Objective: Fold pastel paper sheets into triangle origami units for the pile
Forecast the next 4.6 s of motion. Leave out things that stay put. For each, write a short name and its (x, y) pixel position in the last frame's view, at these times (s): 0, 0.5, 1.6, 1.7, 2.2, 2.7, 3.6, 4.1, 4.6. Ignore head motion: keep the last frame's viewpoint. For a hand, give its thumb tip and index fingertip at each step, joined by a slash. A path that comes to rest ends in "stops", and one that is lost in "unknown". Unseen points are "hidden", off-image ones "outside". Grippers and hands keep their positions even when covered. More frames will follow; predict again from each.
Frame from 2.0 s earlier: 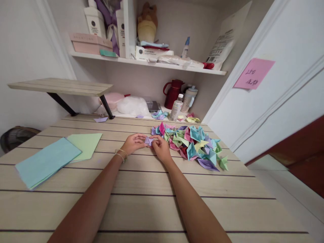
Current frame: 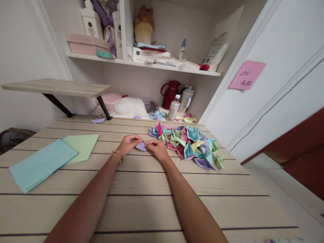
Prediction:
small lavender origami piece: (141, 146) (141, 145) (142, 140) (142, 138) (143, 138) (169, 137) hidden hidden hidden
light blue paper sheet: (44, 163) (44, 163) (44, 163) (44, 163) (44, 163) (44, 163) (44, 163) (42, 167) (145, 140)
left hand: (142, 141)/(142, 142) (142, 139)/(141, 139) (142, 141)/(140, 138) (140, 138)/(138, 135) (138, 136)/(139, 134) (138, 135)/(140, 135) (140, 137)/(141, 138) (140, 138)/(141, 138) unknown
right hand: (147, 146)/(144, 146) (144, 147)/(143, 147) (146, 144)/(149, 141) (146, 143)/(149, 141) (149, 141)/(147, 139) (167, 137)/(169, 132) (58, 167)/(47, 162) (55, 164)/(52, 159) (160, 142)/(156, 138)

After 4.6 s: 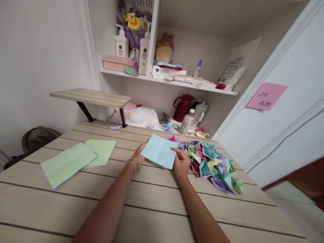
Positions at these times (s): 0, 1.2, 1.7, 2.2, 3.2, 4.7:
light blue paper sheet: (160, 151) (160, 144) (159, 141) (155, 145) (159, 146) (158, 145)
right hand: (176, 154)/(172, 150) (171, 150)/(171, 148) (172, 150)/(174, 143) (164, 157)/(164, 148) (164, 156)/(166, 147) (164, 156)/(163, 149)

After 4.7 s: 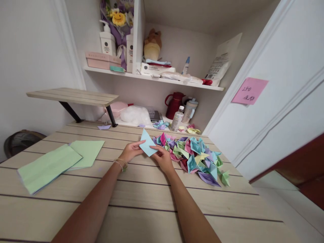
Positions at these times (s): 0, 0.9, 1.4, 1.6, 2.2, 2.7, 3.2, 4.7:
light blue paper sheet: (147, 144) (148, 143) (149, 147) (150, 148) (153, 154) (148, 158) (147, 152) (149, 150)
left hand: (145, 151)/(146, 141) (146, 150)/(145, 147) (143, 147)/(144, 145) (143, 148)/(145, 146) (147, 152)/(147, 153) (146, 150)/(146, 146) stops
right hand: (152, 154)/(151, 148) (156, 149)/(156, 145) (156, 149)/(153, 149) (155, 150)/(152, 149) (153, 155)/(154, 150) (154, 157)/(152, 153) (152, 156)/(151, 151) (152, 154)/(153, 145)

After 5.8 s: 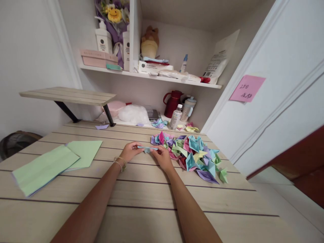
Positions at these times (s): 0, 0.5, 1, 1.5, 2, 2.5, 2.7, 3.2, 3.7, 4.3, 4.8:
left hand: (145, 150)/(143, 148) (143, 146)/(143, 152) (144, 146)/(145, 145) (145, 148)/(146, 144) (147, 153)/(149, 147) (147, 151)/(146, 149) (146, 150)/(145, 150) (147, 151)/(145, 148) (148, 151)/(148, 147) (145, 151)/(148, 150) (148, 152)/(150, 147)

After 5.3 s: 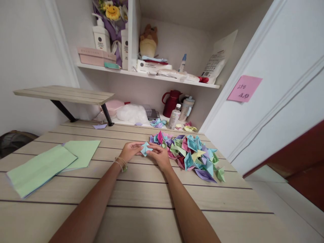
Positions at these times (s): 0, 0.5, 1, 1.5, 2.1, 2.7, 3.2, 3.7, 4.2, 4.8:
light blue paper sheet: (145, 149) (145, 147) (146, 153) (148, 155) (148, 142) (147, 144) (146, 147) (146, 148) (145, 150) (148, 149)
left hand: (144, 147)/(145, 144) (144, 151)/(144, 145) (146, 149)/(145, 147) (146, 150)/(145, 152) (145, 148)/(142, 148) (145, 147)/(143, 147) (145, 150)/(144, 147) (146, 149)/(145, 146) (144, 146)/(142, 149) (146, 149)/(144, 149)
right hand: (148, 153)/(148, 147) (149, 151)/(149, 145) (151, 148)/(149, 146) (151, 148)/(150, 146) (150, 148)/(151, 147) (150, 149)/(150, 147) (148, 150)/(149, 147) (151, 148)/(149, 146) (152, 147)/(149, 144) (149, 151)/(147, 147)

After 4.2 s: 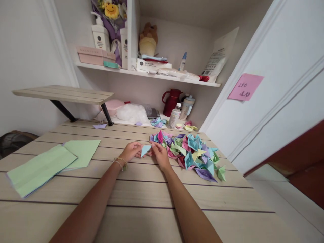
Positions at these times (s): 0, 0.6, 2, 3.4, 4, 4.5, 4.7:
right hand: (152, 146)/(149, 143) (149, 150)/(147, 147) (148, 152)/(148, 146) (147, 153)/(146, 152) (150, 150)/(148, 149) (146, 151)/(147, 145) (147, 150)/(147, 148)

